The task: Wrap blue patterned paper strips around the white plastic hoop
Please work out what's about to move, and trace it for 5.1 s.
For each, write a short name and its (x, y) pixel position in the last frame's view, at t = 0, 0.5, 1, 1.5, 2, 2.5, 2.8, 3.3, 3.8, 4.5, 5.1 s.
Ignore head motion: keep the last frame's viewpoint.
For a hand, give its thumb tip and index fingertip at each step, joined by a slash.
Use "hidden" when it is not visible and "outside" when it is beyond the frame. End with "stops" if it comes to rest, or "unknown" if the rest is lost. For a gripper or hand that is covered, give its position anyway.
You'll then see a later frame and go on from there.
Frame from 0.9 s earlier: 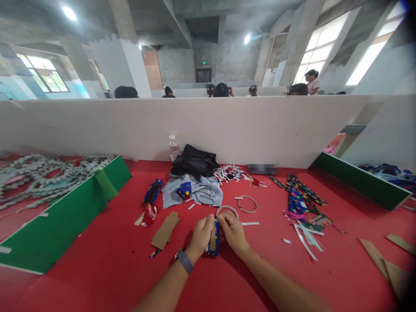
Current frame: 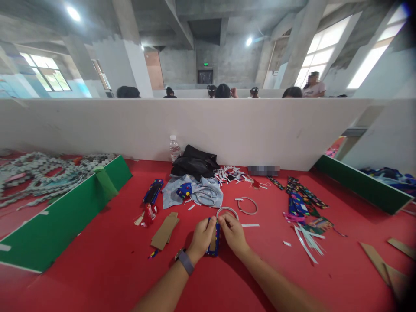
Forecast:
blue patterned wrap on cardboard strip: (214, 237) (214, 238) (215, 238) (220, 229) (212, 222) (204, 218) (202, 214) (205, 215) (206, 218) (202, 214) (209, 217)
white hoop-shaped tape roll: (228, 218) (228, 218) (228, 218) (228, 218) (228, 218) (227, 214) (224, 217) (227, 220) (229, 220) (247, 219) (225, 262)
left hand: (215, 217)/(213, 232) (214, 217)/(213, 231) (213, 216)/(212, 231) (219, 220)/(218, 231) (211, 212)/(214, 218) (206, 211)/(211, 218) (216, 220)/(211, 219) (219, 223)/(217, 217) (219, 224)/(217, 221) (211, 214)/(210, 213) (206, 212)/(213, 211)
right hand: (219, 217)/(221, 227) (219, 217)/(219, 226) (221, 216)/(220, 225) (227, 212)/(224, 219) (236, 202)/(233, 204) (231, 224)/(229, 224) (230, 228)/(227, 228) (226, 232)/(221, 227) (229, 231)/(225, 226) (240, 219)/(237, 219) (221, 232)/(222, 234)

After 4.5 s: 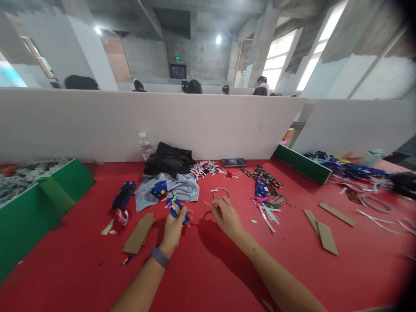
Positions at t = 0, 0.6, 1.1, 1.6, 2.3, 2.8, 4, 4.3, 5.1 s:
blue patterned wrap on cardboard strip: (177, 210) (185, 212) (187, 212) (189, 210) (187, 209) (189, 212) (185, 204) (189, 208) (190, 210)
white hoop-shaped tape roll: (220, 206) (200, 249) (198, 247) (200, 244) (201, 242) (202, 243) (202, 245) (201, 240) (201, 241)
left hand: (187, 208)/(186, 208) (181, 206)/(189, 205) (184, 207)/(190, 204) (198, 222)/(197, 210) (196, 218)/(195, 213) (197, 219)/(197, 217) (188, 210)/(189, 213) (193, 213)/(193, 211) (195, 215)/(193, 214)
right hand: (213, 208)/(211, 208) (196, 223)/(198, 225) (195, 221)/(197, 225) (198, 219)/(201, 222) (200, 218)/(201, 222) (199, 219)/(201, 223) (198, 222)/(200, 225) (200, 217)/(201, 221) (200, 217)/(201, 221)

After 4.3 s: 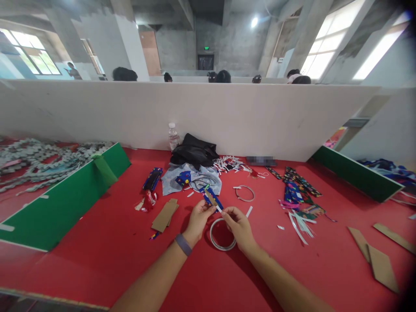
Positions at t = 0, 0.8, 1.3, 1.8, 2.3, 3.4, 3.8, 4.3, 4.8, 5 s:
blue patterned wrap on cardboard strip: (213, 200) (213, 202) (213, 202) (212, 203) (211, 203) (212, 204) (213, 222) (207, 228) (213, 225) (212, 222)
white hoop-shaped tape roll: (223, 234) (222, 234) (222, 234) (222, 234) (222, 233) (226, 236) (233, 243) (241, 244) (241, 225) (236, 215)
left hand: (217, 206)/(215, 204) (218, 208)/(216, 207) (218, 208)/(217, 206) (219, 209)/(216, 207) (217, 208)/(215, 208) (215, 206)/(204, 187) (219, 225)/(218, 222) (218, 226)/(217, 231) (219, 229)/(220, 234) (219, 223)/(219, 228)
right hand: (223, 212)/(224, 215) (223, 211)/(223, 215) (223, 212)/(223, 216) (222, 212)/(223, 216) (222, 210)/(226, 214) (223, 213)/(225, 215) (222, 221)/(222, 220) (230, 224)/(236, 232) (238, 225)/(237, 227) (236, 220)/(233, 222)

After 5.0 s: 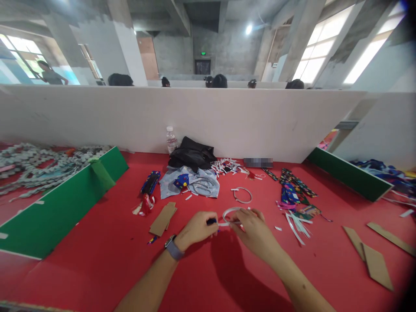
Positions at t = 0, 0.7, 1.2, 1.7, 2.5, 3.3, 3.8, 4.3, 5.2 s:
blue patterned wrap on cardboard strip: (210, 224) (204, 215) (204, 213) (202, 212) (217, 226) (217, 221) (217, 220) (220, 210) (218, 207)
white hoop-shaped tape roll: (234, 217) (226, 206) (227, 203) (224, 209) stops
left hand: (217, 226)/(217, 231) (208, 216)/(209, 220) (207, 211)/(206, 213) (205, 199)/(207, 198) (222, 219)/(224, 210) (223, 219)/(223, 222) (221, 217)/(222, 219) (220, 212)/(219, 216) (217, 213)/(214, 210)
right hand: (234, 222)/(231, 224) (226, 219)/(225, 221) (228, 217)/(225, 218) (225, 216)/(223, 218) (223, 215)/(224, 219) (223, 215)/(225, 220) (226, 213)/(226, 218) (235, 206)/(231, 209) (229, 209)/(227, 214)

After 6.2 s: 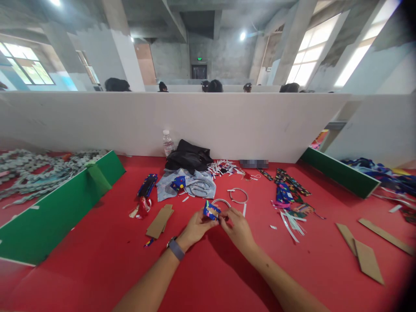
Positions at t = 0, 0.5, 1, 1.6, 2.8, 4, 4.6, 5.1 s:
blue patterned wrap on cardboard strip: (212, 211) (214, 214) (214, 213) (214, 213) (215, 213) (214, 213) (215, 213) (223, 216)
left hand: (219, 221)/(220, 215) (220, 224)/(220, 215) (220, 226)/(220, 216) (220, 226)/(220, 217) (220, 227)/(220, 217) (220, 226)/(219, 216) (220, 226)/(220, 217) (213, 218)/(220, 206)

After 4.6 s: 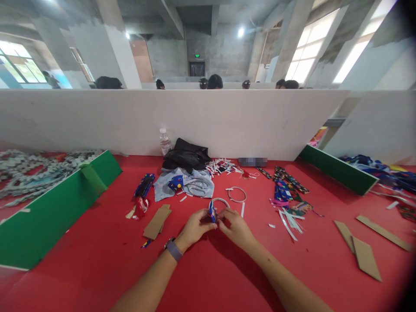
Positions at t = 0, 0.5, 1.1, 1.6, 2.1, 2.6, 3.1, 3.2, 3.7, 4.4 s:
blue patterned wrap on cardboard strip: (213, 213) (221, 215) (226, 217) (227, 215) (209, 211) (211, 212) stops
left hand: (218, 226)/(218, 217) (211, 217)/(218, 205) (216, 215)/(220, 208) (217, 214)/(222, 205) (215, 220)/(216, 211) (217, 224)/(217, 212) (218, 226)/(217, 218) (218, 227)/(217, 217) (218, 227)/(218, 216) (217, 227)/(218, 213)

